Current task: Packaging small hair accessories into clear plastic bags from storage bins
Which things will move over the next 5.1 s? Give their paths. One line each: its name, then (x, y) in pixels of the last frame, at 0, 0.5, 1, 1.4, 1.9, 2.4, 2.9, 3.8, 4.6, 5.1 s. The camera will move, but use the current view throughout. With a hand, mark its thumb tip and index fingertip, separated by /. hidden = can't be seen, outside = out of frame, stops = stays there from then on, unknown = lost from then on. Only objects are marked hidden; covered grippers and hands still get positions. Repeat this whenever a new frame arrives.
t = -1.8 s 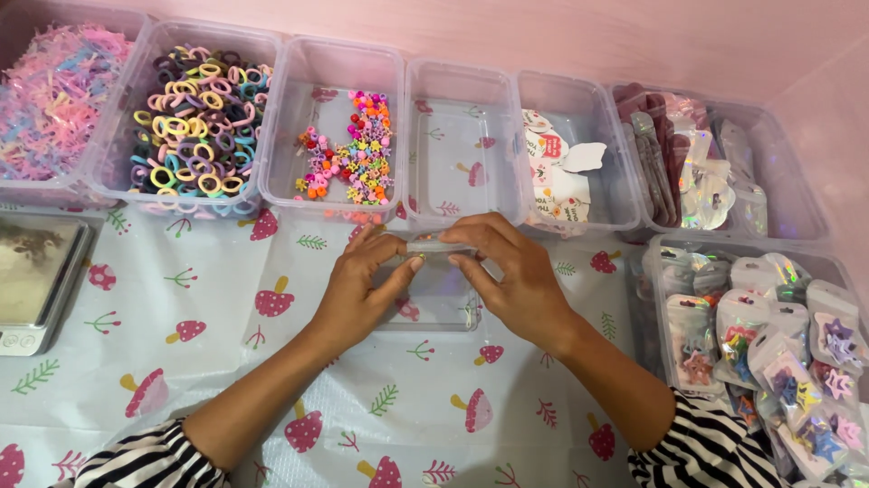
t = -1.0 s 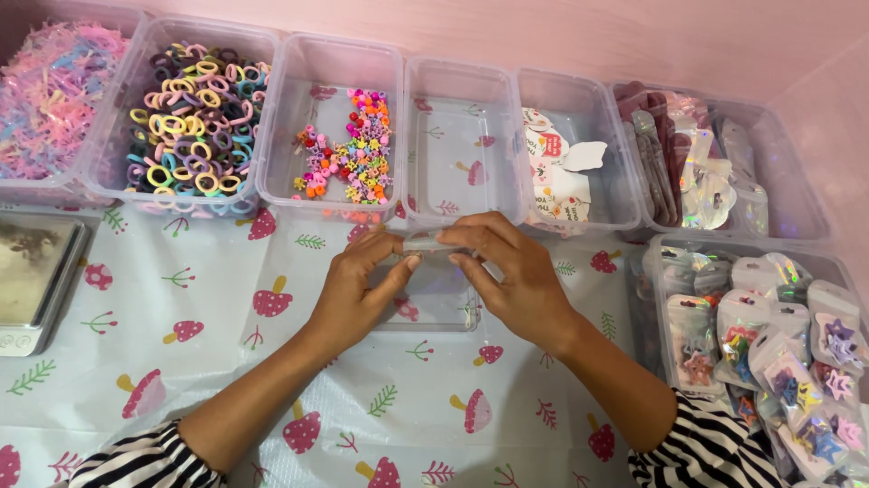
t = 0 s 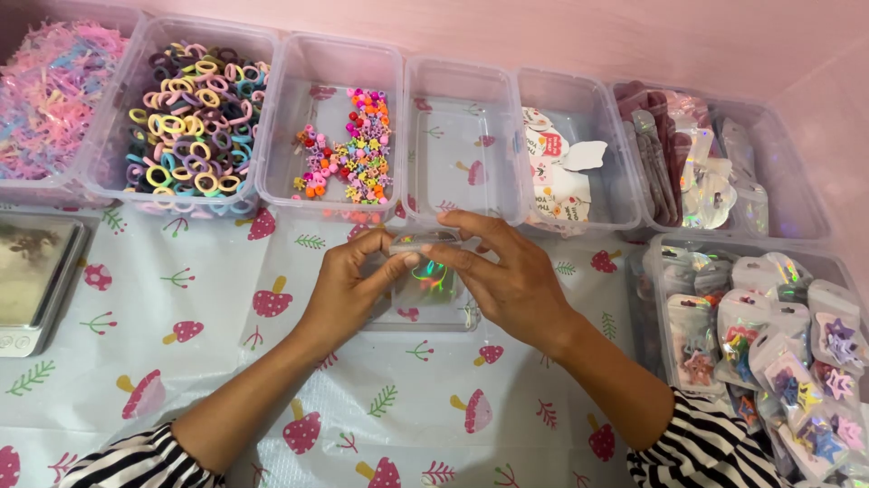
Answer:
clear holographic zip pouch: (426, 268) (426, 270) (430, 263) (431, 276) (430, 273) (429, 275) (423, 292) (422, 295) (350, 250) (319, 261)
left hand: (414, 263)/(400, 277) (417, 257)/(403, 270) (420, 263)/(410, 270) (425, 271)/(415, 272) (427, 273)/(420, 273) (415, 264)/(452, 251) (439, 304)/(463, 269) (437, 333)/(454, 280) (363, 260)/(373, 227) (330, 272)/(334, 240)
right hand: (455, 257)/(424, 251) (453, 256)/(438, 249) (448, 265)/(438, 257) (447, 266)/(443, 263) (441, 272)/(433, 271) (439, 279)/(436, 279) (439, 293)/(440, 290) (429, 306)/(427, 295) (454, 258)/(445, 232) (376, 179)/(356, 155)

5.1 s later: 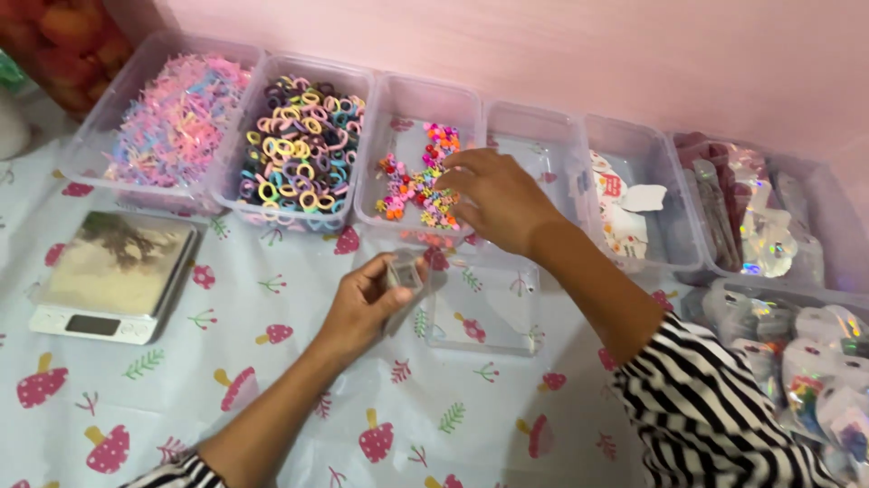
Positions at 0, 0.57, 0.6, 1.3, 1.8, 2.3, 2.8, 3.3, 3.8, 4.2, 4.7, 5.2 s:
clear holographic zip pouch: (403, 281) (403, 280) (404, 280) (407, 285) (405, 283) (405, 283) (397, 282) (453, 307) (481, 315) (453, 295) (466, 299) (454, 296)
purple mini hair clip: hidden hidden hidden hidden (506, 317) (506, 317) (506, 317) (506, 317) (504, 316) (502, 315) (518, 278) (457, 318)
green mini hair clip: hidden hidden hidden hidden hidden (516, 293) (501, 284) (487, 275) stops
left hand: (415, 291)/(416, 262) (417, 297)/(421, 267) (417, 297)/(421, 268) (418, 298)/(419, 268) (417, 298)/(421, 266) (416, 295)/(420, 267) (403, 285)/(414, 259) (453, 319)/(475, 277) (480, 334)/(500, 301) (452, 298)/(474, 268) (472, 315)/(483, 281) (455, 290)/(479, 270)
right hand: (456, 208)/(441, 186) (433, 233)/(421, 229) (432, 234)/(421, 231) (484, 309)/(475, 302) (507, 302)/(495, 294) (507, 304)/(497, 293) (519, 299)/(500, 299) (535, 280)/(524, 279) (519, 299)/(515, 283) (511, 313)/(509, 305) (531, 283)/(517, 276) (513, 309)/(506, 307)

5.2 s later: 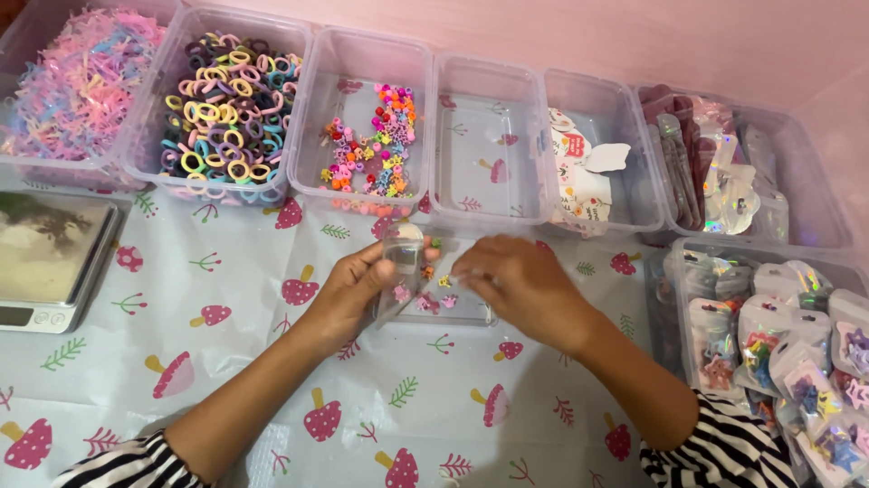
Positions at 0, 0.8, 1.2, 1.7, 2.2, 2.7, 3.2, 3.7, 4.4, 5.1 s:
clear holographic zip pouch: (399, 268) (421, 272) (390, 269) (389, 270) (412, 274) (384, 267) (397, 273) (416, 280) (387, 270) (410, 274)
purple mini hair clip: (402, 291) (395, 285) (392, 282) (391, 283) (385, 283) (380, 283) (393, 293) (388, 290) stops
yellow mini hair clip: (444, 282) (444, 282) (444, 282) (453, 283) (428, 259) (395, 279) (403, 287) (399, 285) (394, 283) hidden
orange mini hair clip: (428, 272) (428, 272) (428, 272) (428, 272) (428, 273) (429, 274) hidden hidden (394, 273) (396, 276)
pink mini hair clip: (448, 301) (436, 258) (396, 291) (393, 293) (391, 292) (389, 291) hidden hidden hidden hidden
left hand: (397, 262)/(428, 240) (423, 298)/(434, 256) (367, 242)/(421, 233) (367, 242)/(419, 234) (421, 298)/(433, 255) (353, 235)/(413, 227) (380, 262)/(423, 241) (420, 295)/(436, 258) (362, 240)/(417, 236) (411, 281)/(429, 248)
right hand: (464, 280)/(458, 277) (446, 265)/(438, 256) (459, 263)/(454, 263) (459, 285)/(451, 281) (437, 265)/(428, 261) (441, 278)/(429, 271) (458, 261)/(452, 260) (439, 272)/(434, 267) (448, 272)/(443, 272) (449, 250)/(441, 233)

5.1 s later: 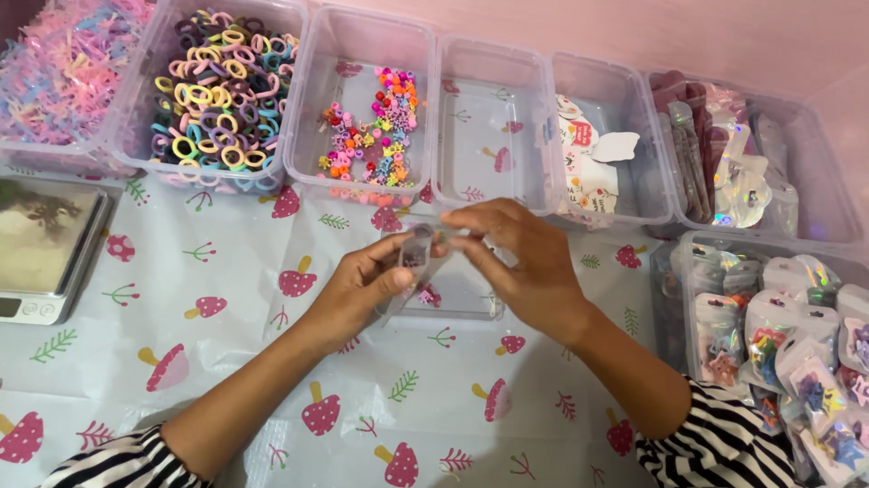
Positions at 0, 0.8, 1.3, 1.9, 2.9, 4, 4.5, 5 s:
clear holographic zip pouch: (411, 266) (392, 263) (412, 270) (383, 258) (402, 266) (419, 270) (384, 259) (347, 241)
green mini hair clip: hidden hidden (428, 244) (382, 260) (399, 278) hidden (380, 270) (342, 246)
left hand: (412, 273)/(431, 239) (375, 228)/(420, 236) (428, 288)/(439, 242) (350, 229)/(409, 220) (393, 258)/(420, 225) (425, 295)/(437, 250) (368, 241)/(411, 220) (321, 209)/(373, 197)
right hand: (452, 241)/(444, 224) (461, 260)/(459, 262) (447, 257)/(430, 257) (429, 288)/(418, 277) (447, 249)/(435, 239) (443, 262)/(433, 256) (463, 238)/(452, 238) (450, 177)/(442, 170)

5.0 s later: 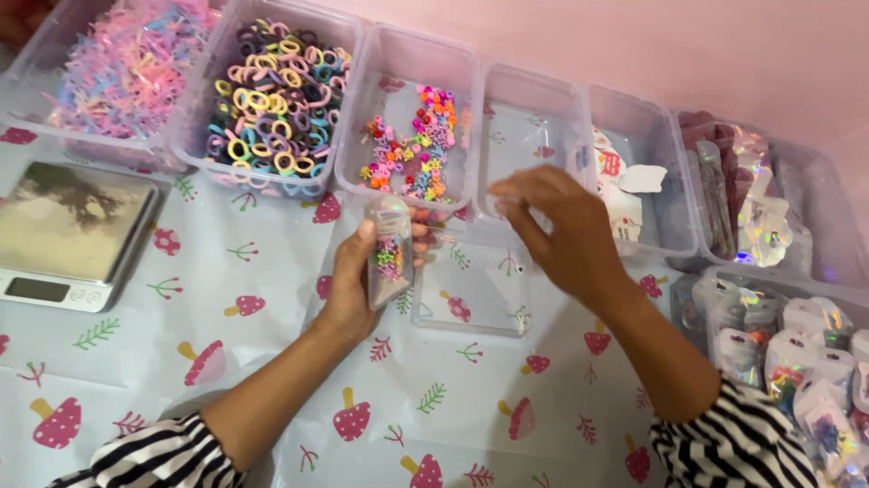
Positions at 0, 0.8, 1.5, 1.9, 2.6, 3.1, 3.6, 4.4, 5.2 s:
clear holographic zip pouch: (390, 252) (392, 256) (486, 280) (494, 288) (502, 286) (506, 280) (508, 281) (497, 281) (492, 279)
green mini hair clip: (384, 256) (388, 264) (475, 298) (489, 300) hidden hidden hidden hidden hidden
round pink bead clip: hidden hidden (566, 237) (505, 273) (510, 276) (513, 273) (515, 274) (507, 273) (505, 275)
small white thank-you card: (642, 179) (642, 179) (642, 179) (642, 179) (642, 179) (642, 179) (616, 163) (521, 248) (511, 252)
left hand: (371, 220)/(416, 211) (376, 229)/(417, 217) (487, 266)/(515, 248) (497, 283)/(524, 266) (500, 279)/(522, 267) (510, 278)/(526, 275) (509, 277)/(528, 276) (488, 265)/(523, 259) (485, 250)/(514, 285)
right hand: (501, 200)/(493, 193) (423, 161)/(419, 159) (561, 248)/(572, 236) (539, 269)/(539, 262) (623, 163)/(617, 153) (585, 202)/(584, 176) (622, 163)/(628, 160) (542, 249)/(546, 237) (533, 257)/(537, 256)

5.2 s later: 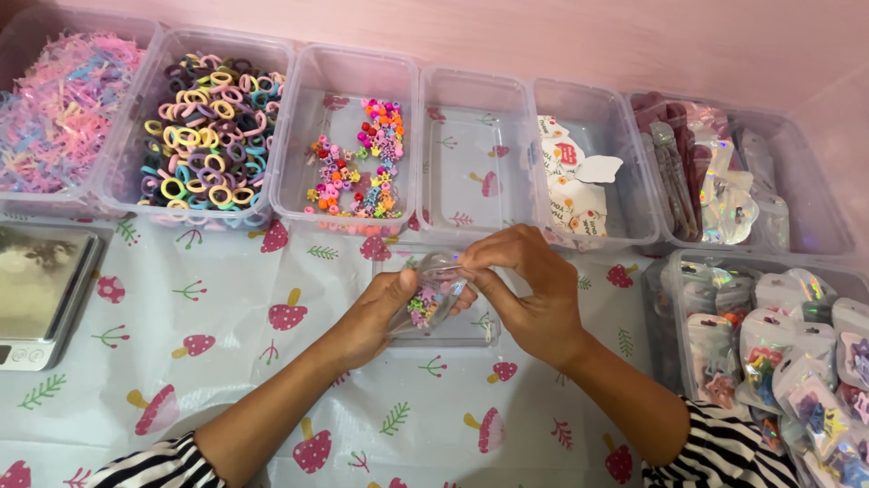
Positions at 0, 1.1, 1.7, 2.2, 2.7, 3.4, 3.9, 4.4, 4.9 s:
clear holographic zip pouch: (428, 294) (430, 296) (428, 306) (423, 304) (429, 291) (447, 297) (440, 305) stops
small white thank-you card: (445, 264) (438, 271) (438, 286) hidden hidden hidden hidden hidden hidden
left hand: (420, 264)/(459, 296) (416, 245)/(453, 298) (414, 265)/(457, 305) (416, 262)/(460, 297) (408, 258)/(460, 284) (443, 288)/(446, 263) (443, 285)/(444, 271) (444, 295)/(442, 274) (442, 291)/(439, 265)
right hand: (463, 268)/(464, 267) (464, 259)/(445, 261) (473, 279)/(436, 274) (445, 306)/(433, 297) (455, 287)/(446, 280) (461, 280)/(457, 232) (470, 289)/(457, 246) (462, 293)/(445, 258) (461, 289)/(446, 254)

